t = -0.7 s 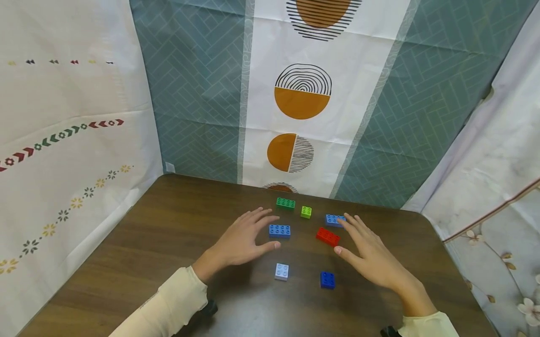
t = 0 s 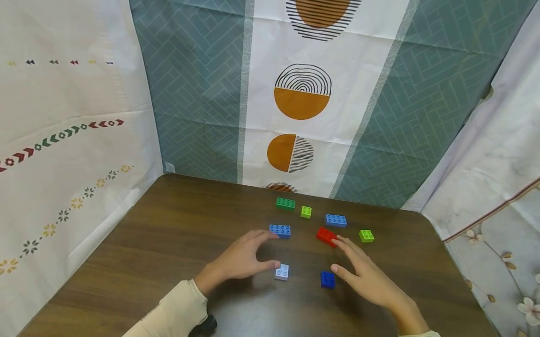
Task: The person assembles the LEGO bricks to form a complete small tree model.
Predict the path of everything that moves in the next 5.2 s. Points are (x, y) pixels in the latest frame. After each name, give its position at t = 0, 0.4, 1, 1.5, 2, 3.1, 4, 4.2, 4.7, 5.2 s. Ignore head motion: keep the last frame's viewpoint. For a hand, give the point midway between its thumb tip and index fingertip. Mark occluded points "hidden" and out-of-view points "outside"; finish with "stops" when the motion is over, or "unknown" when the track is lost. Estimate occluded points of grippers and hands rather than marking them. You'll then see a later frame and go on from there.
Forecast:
small dark blue square brick: (327, 280) (327, 280) (327, 280) (327, 278) (325, 275) (300, 260) (292, 261) stops
left hand: (277, 250) (278, 261) (277, 267) (276, 271) (277, 270) (283, 266) (284, 265) (286, 262) stops
right hand: (330, 253) (328, 264) (326, 274) (326, 277) (324, 276) (299, 261) (290, 262) stops

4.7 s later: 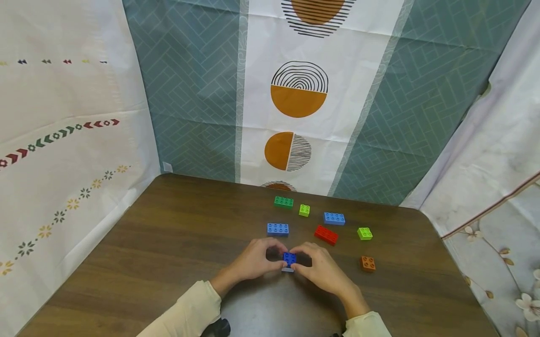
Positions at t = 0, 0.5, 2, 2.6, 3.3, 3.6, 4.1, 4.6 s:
small brown square brick: (368, 263) (368, 263) (368, 263) (368, 263) (367, 262) (364, 260) (353, 254) (328, 251)
right hand: (288, 261) (288, 261) (332, 249) (365, 252) (367, 264) (364, 261) (353, 255) (327, 252)

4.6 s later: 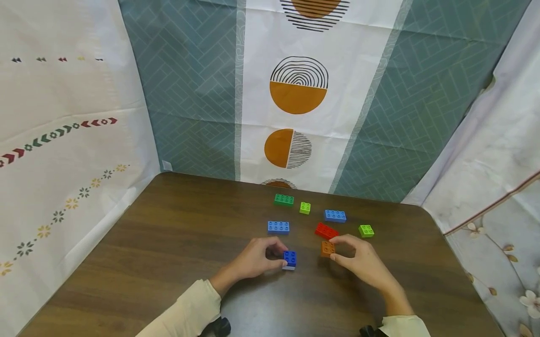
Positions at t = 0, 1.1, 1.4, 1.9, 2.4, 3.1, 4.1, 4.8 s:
small brown square brick: (328, 249) (294, 254) stops
left hand: (285, 259) (284, 260) (283, 260) (284, 260) (286, 255) (286, 256) (285, 258) (281, 242)
right hand: (328, 250) (293, 255) stops

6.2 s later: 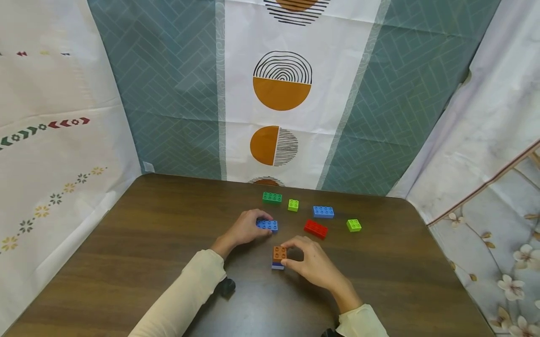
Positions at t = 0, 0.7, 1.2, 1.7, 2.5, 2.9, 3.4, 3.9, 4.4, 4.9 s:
long light blue brick: (267, 226) (263, 227) (260, 232) (263, 244) stops
left hand: (270, 227) (265, 227) (263, 234) (266, 245) (269, 247) stops
right hand: (278, 255) (278, 255) (277, 252) (276, 253) (277, 253) (276, 253) (276, 253) (276, 253) (276, 253) (285, 247)

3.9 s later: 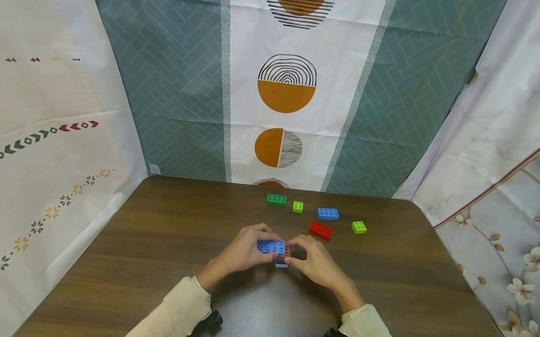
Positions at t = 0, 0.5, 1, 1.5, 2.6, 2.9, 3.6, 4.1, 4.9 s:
long red brick: (321, 230) (321, 230) (321, 230) (321, 230) (321, 230) (320, 231) (313, 233) (301, 243) (297, 248)
right hand: (282, 254) (282, 254) (290, 247) (309, 230) (316, 229) (315, 230) (307, 234) (294, 244) (287, 250)

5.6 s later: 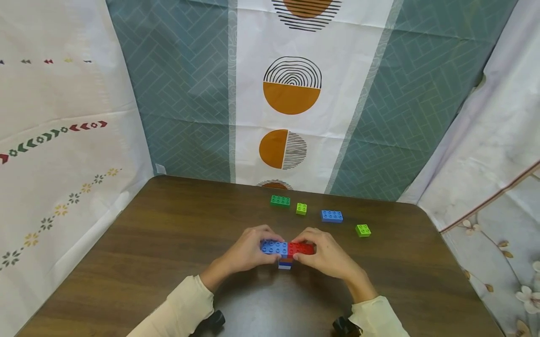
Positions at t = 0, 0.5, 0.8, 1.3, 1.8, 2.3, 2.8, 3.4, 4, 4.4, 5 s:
long light blue brick: (332, 215) (332, 215) (332, 215) (332, 215) (332, 215) (332, 215) (332, 215) (331, 216) (329, 217) (325, 218) (310, 226)
right hand: (290, 252) (289, 253) (288, 253) (289, 253) (290, 252) (312, 226) (331, 213) (333, 215) (330, 219) (327, 218) (311, 230)

